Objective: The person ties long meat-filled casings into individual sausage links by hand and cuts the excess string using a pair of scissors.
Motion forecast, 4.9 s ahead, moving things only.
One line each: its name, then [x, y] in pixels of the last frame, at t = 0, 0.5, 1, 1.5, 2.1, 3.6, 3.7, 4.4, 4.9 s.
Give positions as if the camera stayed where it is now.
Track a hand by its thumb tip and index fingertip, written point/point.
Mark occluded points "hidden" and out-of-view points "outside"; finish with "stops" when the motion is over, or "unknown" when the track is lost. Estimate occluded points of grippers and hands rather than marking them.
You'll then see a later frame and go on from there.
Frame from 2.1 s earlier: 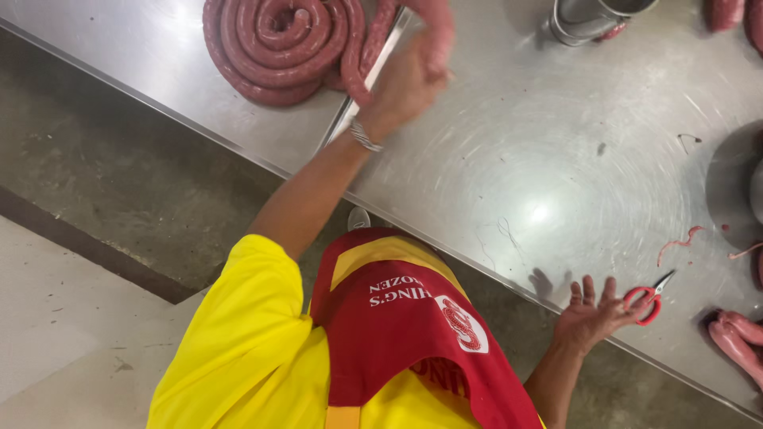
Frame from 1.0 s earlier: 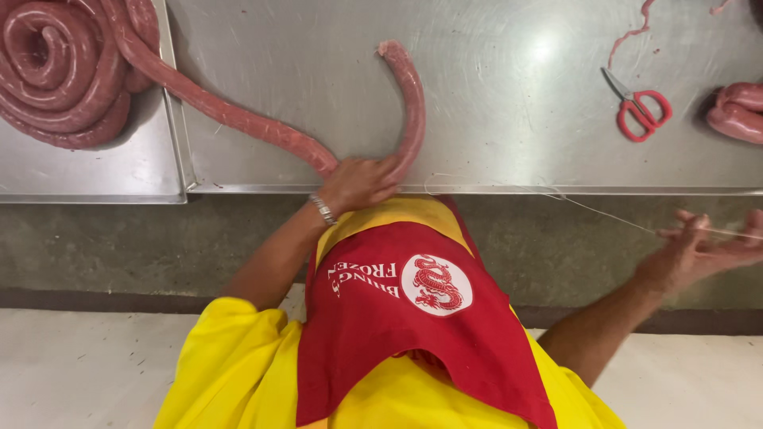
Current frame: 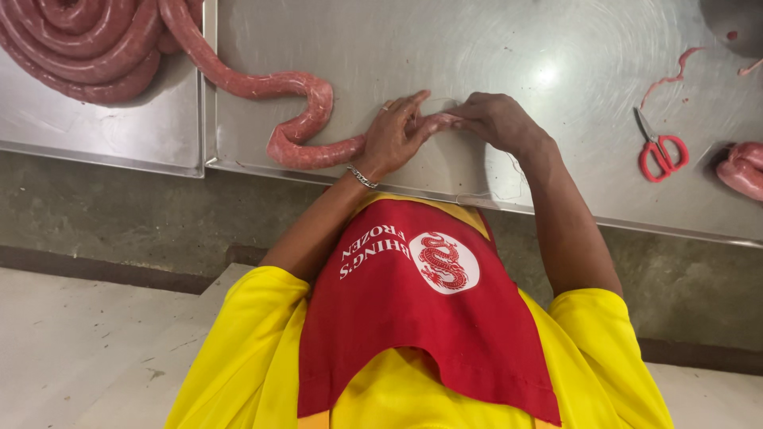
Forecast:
long coiled sausage casing: [224, 79] [223, 79] [225, 79] [227, 85] [245, 76] [225, 83] [226, 86] [230, 95] [264, 87]
thin white string: [507, 161] [523, 170] [538, 185] [642, 213] [619, 241] [517, 171] [523, 166] [611, 233] [585, 130]
left hand: [434, 126]/[425, 87] [470, 129]/[470, 120] [470, 136]/[470, 136] [468, 141]/[472, 148] [507, 136]/[500, 154] [493, 162]/[498, 157] [496, 171]/[497, 154] [479, 159]/[482, 170] [542, 127]/[543, 127]
right hand: [456, 126]/[450, 119] [494, 122]/[492, 118] [494, 127]/[495, 124] [647, 197]/[631, 214] [563, 251]/[557, 255] [490, 177]/[489, 179] [508, 159]/[502, 152] [583, 242]/[577, 252] [687, 207]/[716, 193]

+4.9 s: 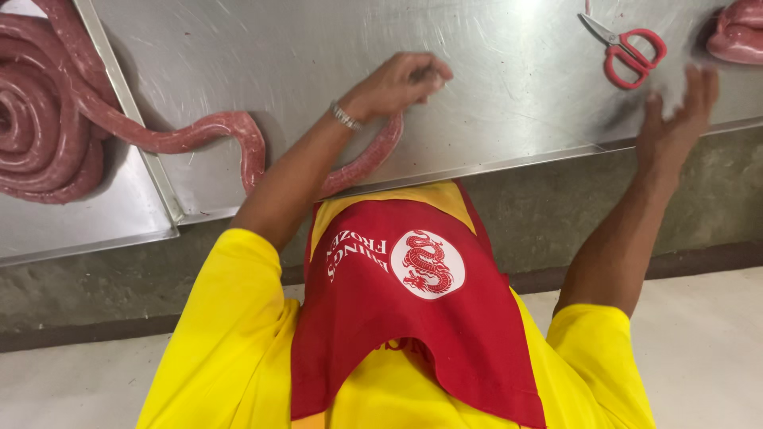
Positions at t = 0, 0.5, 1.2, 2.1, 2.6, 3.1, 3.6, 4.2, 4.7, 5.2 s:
long coiled sausage casing: [149, 139] [169, 120] [169, 120] [169, 120] [139, 81] [134, 78] [292, 89] [307, 92] [258, 122] [266, 141]
red-handled scissors: [627, 51] [565, 85] [495, 80] [584, 103] stops
thin white string: [447, 81] [409, 34] [394, 38] hidden hidden hidden hidden hidden [507, 62] [507, 62]
left hand: [443, 83]/[448, 81] outside [396, 20]/[394, 10] unknown
right hand: [656, 110]/[682, 84] [561, 109]/[569, 107] [501, 94]/[524, 96] [182, 74]/[159, 39] [106, 31]/outside [133, 55]/[127, 1] [330, 102]/[346, 68] [363, 268]/[354, 242] [395, 139]/[397, 133] [382, 173]/[367, 139]

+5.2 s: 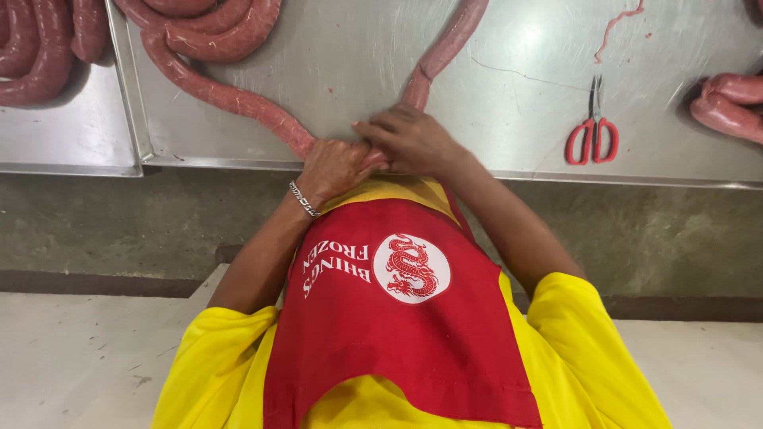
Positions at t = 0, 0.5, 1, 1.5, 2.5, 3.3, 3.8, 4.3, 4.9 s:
long coiled sausage casing: [250, 105] [257, 134] [266, 156] [233, 152] [233, 152] [233, 152] [233, 152] [233, 152] [225, 143]
red-handled scissors: [593, 131] [593, 131] [593, 131] [642, 135] [625, 134] stops
thin white string: [528, 76] [528, 76] [563, 99] [552, 141] [362, 135] [360, 103] [368, 140] [450, 121] [510, 123]
left hand: [385, 166]/[359, 161] [380, 182]/[344, 168] [381, 162]/[364, 108] [456, 130]/[453, 140] [386, 116]/[397, 115] [409, 139]/[423, 138] [382, 137]/[390, 142] [409, 165]/[410, 150] [364, 144]/[351, 114]
right hand: [374, 165]/[366, 125] [397, 149]/[402, 130] [554, 111]/[558, 108] [595, 145]/[618, 123] [408, 159]/[406, 162] [428, 136]/[394, 116] [408, 153]/[417, 149] [478, 109]/[513, 43] [556, 98]/[614, 56]

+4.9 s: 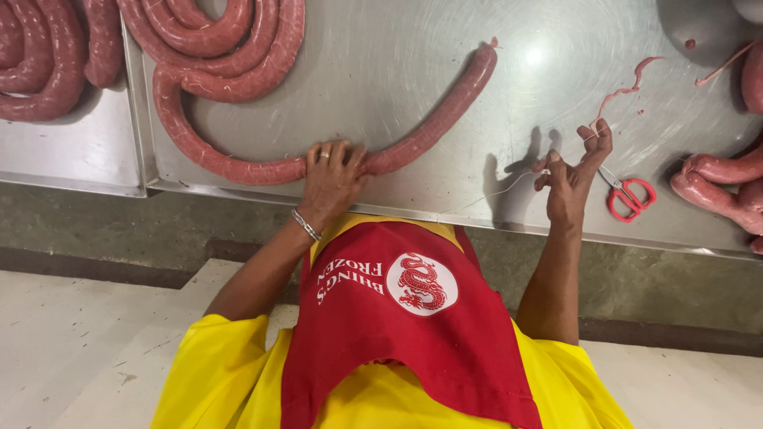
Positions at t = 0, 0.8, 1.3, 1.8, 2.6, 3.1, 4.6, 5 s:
long coiled sausage casing: [244, 172] [271, 176] [281, 179] [272, 169] [278, 176] [269, 179] [278, 173] [269, 175]
thin white string: [515, 181] [440, 154] [371, 153] [371, 153] hidden hidden [386, 160] [559, 239]
left hand: [374, 179]/[365, 153] [356, 112]/[373, 129] [384, 98]/[411, 116] [332, 94]/[357, 107] [335, 111]/[357, 129] [337, 123]/[347, 144] [359, 136]/[365, 143] [359, 134]/[357, 141]
right hand: [551, 152]/[603, 121] [424, 46]/[421, 27] [384, 187]/[382, 150] [352, 151]/[363, 151] [372, 183]/[368, 182] [517, 182]/[510, 196] [454, 146]/[450, 110] [573, 260]/[569, 254]

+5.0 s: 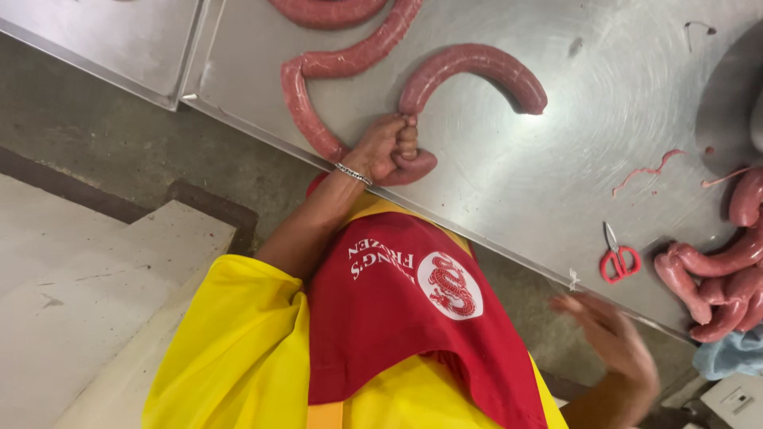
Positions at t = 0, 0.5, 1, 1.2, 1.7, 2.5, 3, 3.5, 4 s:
long coiled sausage casing: [312, 125] [337, 139] [310, 157] [314, 146] [335, 149] [326, 139] [335, 152] [304, 159] [330, 148]
thin white string: [572, 281] [544, 170] [451, 150] [494, 183] [585, 253] [563, 247] [431, 143] [556, 258] [559, 282]
left hand: [414, 120]/[410, 126] [414, 133]/[421, 148] [417, 109]/[440, 137] [427, 115]/[431, 129] [419, 133]/[424, 118] [416, 138]/[425, 130] [432, 155]/[441, 135] [421, 110]/[441, 128] [401, 104]/[402, 122]
right hand: [559, 306]/[555, 299] [597, 166]/[609, 153] [467, 176]/[448, 154] [518, 231]/[527, 210] [498, 182]/[506, 165] [556, 245]/[551, 249] [494, 97]/[501, 70] [481, 235]/[462, 221] [544, 311]/[540, 306]

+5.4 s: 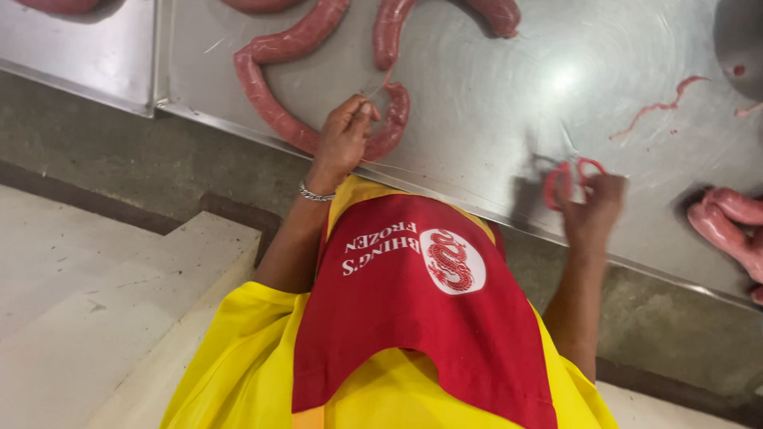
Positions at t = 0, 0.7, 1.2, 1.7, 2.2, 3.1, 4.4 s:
long coiled sausage casing: [277, 114] [221, 126] [221, 126] [221, 126] [221, 126] [221, 126] [322, 107]
red-handled scissors: [572, 174] [513, 148] [580, 173] stops
thin white string: [376, 167] [434, 190] [543, 235] [553, 246] [430, 159] [449, 151] hidden
left hand: [367, 104]/[373, 121] [390, 116]/[394, 131] [410, 121]/[426, 113] [385, 118]/[400, 113] [427, 144]/[440, 139] [434, 142]/[441, 152] [393, 178]/[375, 155]
right hand: [554, 189]/[583, 186] [514, 159]/[529, 150] [456, 162]/[450, 168] [426, 160]/[420, 162] [426, 170]/[431, 130] [433, 158]/[461, 134] [611, 15]/outside

